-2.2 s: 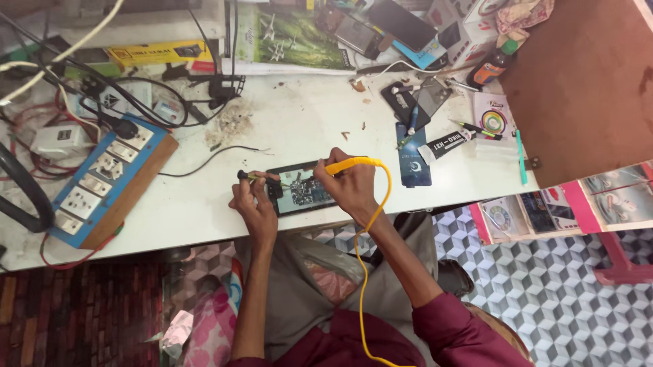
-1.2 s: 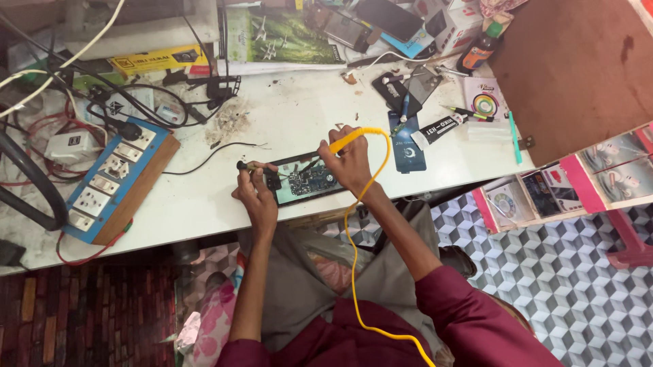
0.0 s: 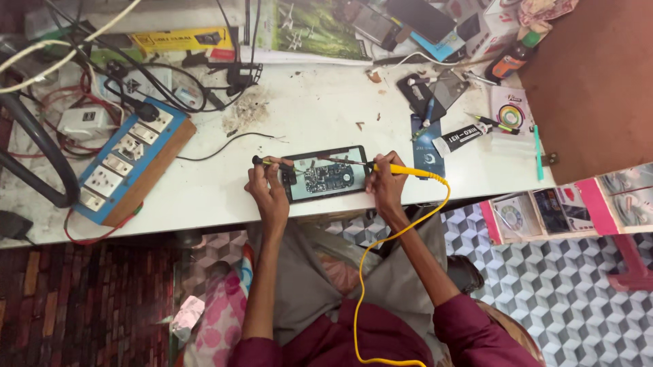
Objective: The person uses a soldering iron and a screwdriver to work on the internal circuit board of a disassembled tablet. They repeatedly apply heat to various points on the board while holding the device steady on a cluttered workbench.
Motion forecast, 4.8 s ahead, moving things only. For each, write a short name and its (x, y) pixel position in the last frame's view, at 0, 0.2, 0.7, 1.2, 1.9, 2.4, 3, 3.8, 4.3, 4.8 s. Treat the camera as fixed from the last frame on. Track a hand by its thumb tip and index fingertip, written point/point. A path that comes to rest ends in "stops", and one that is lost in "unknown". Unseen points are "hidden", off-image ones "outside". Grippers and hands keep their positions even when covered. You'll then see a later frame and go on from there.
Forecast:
yellow soldering iron: (384, 167) (389, 162) (404, 153) (407, 162) (373, 132) (386, 141) (373, 150) (384, 164) (402, 172) (397, 181)
small green and black screwdriver: (271, 163) (293, 155) (292, 138) (296, 147) (293, 153) (300, 155) (301, 168) (283, 172) (292, 169) (294, 177)
left hand: (276, 161)/(284, 163) (294, 147)/(301, 149) (296, 136)/(301, 141) (298, 146)/(304, 148) (296, 152)/(301, 153) (302, 153)/(309, 154) (303, 166)/(308, 168) (286, 172)/(294, 171) (295, 167)/(301, 169) (297, 175)/(302, 176)
right hand: (381, 150)/(381, 164) (383, 143)/(384, 157) (394, 142)/(400, 158) (396, 149)/(405, 164) (361, 125)/(376, 139) (374, 132)/(385, 146) (360, 144)/(369, 153) (369, 148)/(372, 163) (402, 154)/(392, 170) (389, 166)/(388, 179)

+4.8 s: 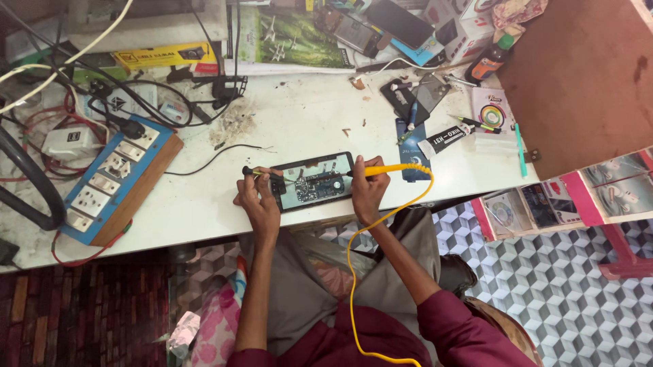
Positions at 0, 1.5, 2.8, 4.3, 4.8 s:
yellow soldering iron: (368, 171) (333, 159) (334, 162) (370, 174) (371, 181)
right hand: (360, 156)/(360, 170) (310, 162)/(309, 161) (318, 161)/(331, 163) (373, 160)/(367, 166) (367, 169)/(367, 175)

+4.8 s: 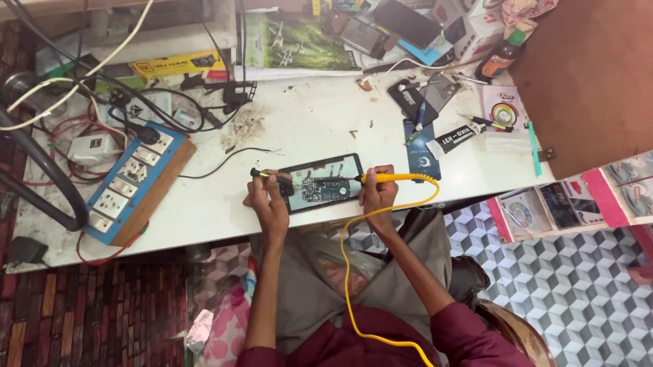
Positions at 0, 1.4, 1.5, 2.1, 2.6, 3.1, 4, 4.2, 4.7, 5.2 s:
yellow soldering iron: (374, 178) (368, 179) (368, 180) (373, 175) (371, 174) (365, 176) (326, 171) (360, 174) (370, 176) (367, 176)
left hand: (270, 172)/(276, 171) (267, 180)/(272, 178) (271, 181)/(274, 176) (275, 178)/(275, 173) (273, 175)/(274, 171) (271, 176)/(269, 167) (271, 177)/(271, 172) (269, 177)/(268, 171) (270, 176)/(270, 170) (270, 177)/(262, 163)
right hand: (370, 166)/(371, 172) (365, 166)/(365, 176) (363, 167)/(364, 177) (371, 163)/(368, 174) (369, 161)/(365, 172) (358, 164)/(361, 176) (317, 164)/(327, 174) (355, 161)/(356, 173) (371, 162)/(362, 172) (365, 162)/(359, 173)

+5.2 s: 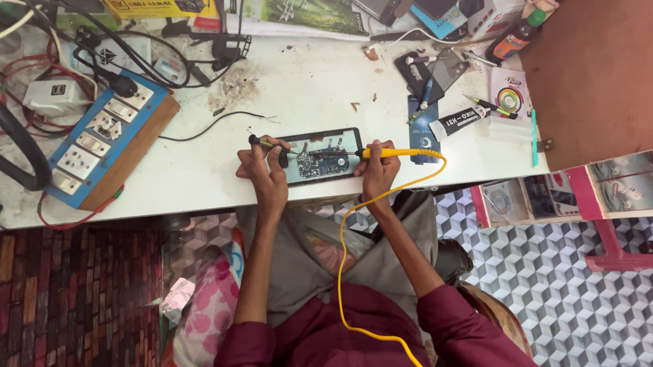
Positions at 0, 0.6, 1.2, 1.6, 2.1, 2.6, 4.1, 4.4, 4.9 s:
left hand: (276, 146)/(268, 131) (276, 146)/(276, 139) (277, 146)/(275, 137) (276, 145)/(276, 139) (275, 145)/(276, 138) (279, 146)/(279, 143) stops

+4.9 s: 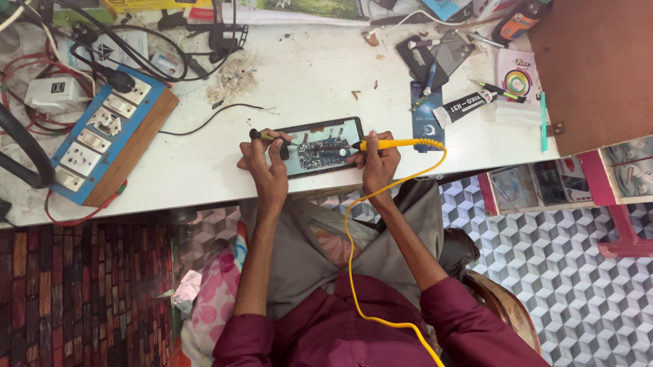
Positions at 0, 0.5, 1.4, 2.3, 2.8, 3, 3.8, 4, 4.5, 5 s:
yellow soldering iron: (377, 145) (379, 144) (381, 146) (378, 147) (377, 147) (375, 148) (345, 109) (345, 108) (358, 112) (358, 121)
right hand: (374, 130)/(366, 142) (376, 129)/(368, 140) (378, 132)/(372, 144) (377, 132)/(370, 143) (377, 133)/(371, 142) (370, 132)/(368, 144) (331, 109)/(342, 115) (329, 107)/(337, 110) (342, 109)/(349, 120) (342, 115)/(349, 128)

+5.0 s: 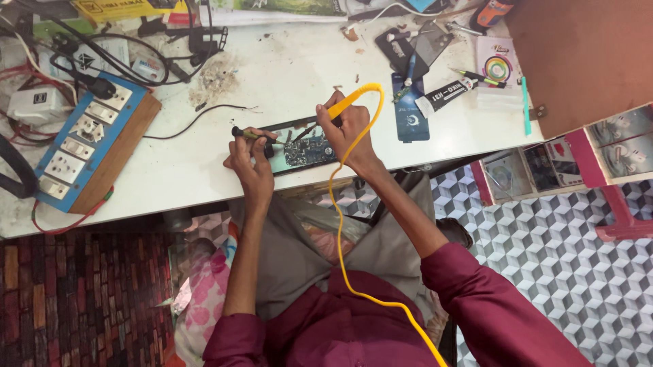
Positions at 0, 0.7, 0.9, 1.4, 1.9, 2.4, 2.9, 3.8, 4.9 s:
yellow soldering iron: (335, 111) (345, 113) (352, 120) (365, 126) (370, 122) (363, 120) (351, 137) (369, 124) (391, 120)
right hand: (318, 107)/(326, 119) (337, 102)/(337, 121) (346, 107)/(340, 123) (365, 107)/(356, 121) (370, 109)/(368, 117) (349, 118)/(358, 105) (339, 140)/(353, 123) (360, 129)/(369, 109) (403, 111)/(390, 114)

